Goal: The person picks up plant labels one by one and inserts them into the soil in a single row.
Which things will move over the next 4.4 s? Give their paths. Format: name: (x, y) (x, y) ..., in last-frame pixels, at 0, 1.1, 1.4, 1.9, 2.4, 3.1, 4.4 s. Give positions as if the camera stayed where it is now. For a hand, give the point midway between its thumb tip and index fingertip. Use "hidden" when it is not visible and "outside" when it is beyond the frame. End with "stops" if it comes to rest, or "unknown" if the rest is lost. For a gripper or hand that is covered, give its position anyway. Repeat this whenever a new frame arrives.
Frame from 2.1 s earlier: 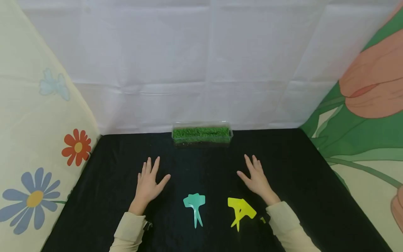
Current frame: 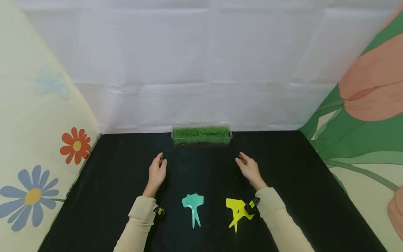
left hand: (171, 157) (170, 155) (171, 154) (172, 149) (172, 145) (175, 139) (182, 137)
right hand: (247, 156) (245, 151) (244, 150) (242, 146) (242, 141) (241, 135) (237, 135)

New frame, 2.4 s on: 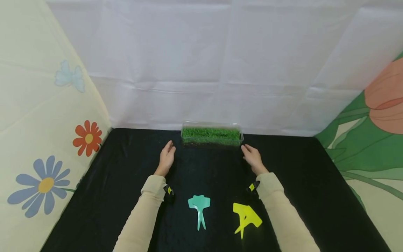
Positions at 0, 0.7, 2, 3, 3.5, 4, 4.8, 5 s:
left hand: (181, 144) (184, 138) (191, 136) stops
right hand: (253, 145) (253, 138) (249, 138) (249, 139) stops

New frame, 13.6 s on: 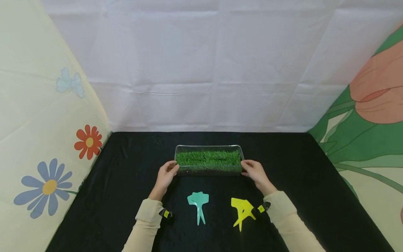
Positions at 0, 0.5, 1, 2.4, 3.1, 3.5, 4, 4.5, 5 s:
left hand: (186, 164) (186, 165) (185, 165) (184, 167) (177, 169) (176, 171) (175, 173) stops
right hand: (250, 162) (250, 161) (250, 162) (251, 162) (232, 180) (223, 187) (217, 192) (215, 196) (215, 198)

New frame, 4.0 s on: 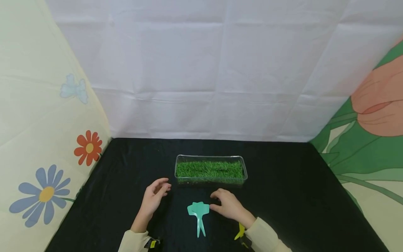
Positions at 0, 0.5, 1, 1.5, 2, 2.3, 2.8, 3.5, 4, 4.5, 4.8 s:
teal T-shaped plant label: (200, 212) (200, 212) (201, 211) (200, 211) (200, 211) (200, 211) (200, 211) (202, 198) (205, 185) (205, 178) (205, 175)
right hand: (218, 203) (215, 208) (215, 209) (216, 210) (216, 210) (216, 208) (217, 206) (221, 196) (224, 185) (224, 179) (224, 175)

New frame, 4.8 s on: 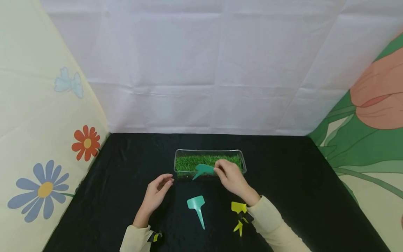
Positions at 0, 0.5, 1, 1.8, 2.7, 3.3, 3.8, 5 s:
left hand: (180, 180) (182, 170) (191, 167) (203, 167) (209, 166) (210, 169) (209, 169) (204, 165)
right hand: (223, 170) (222, 169) (222, 169) (222, 172) (221, 172) (220, 173) (220, 173) (231, 192)

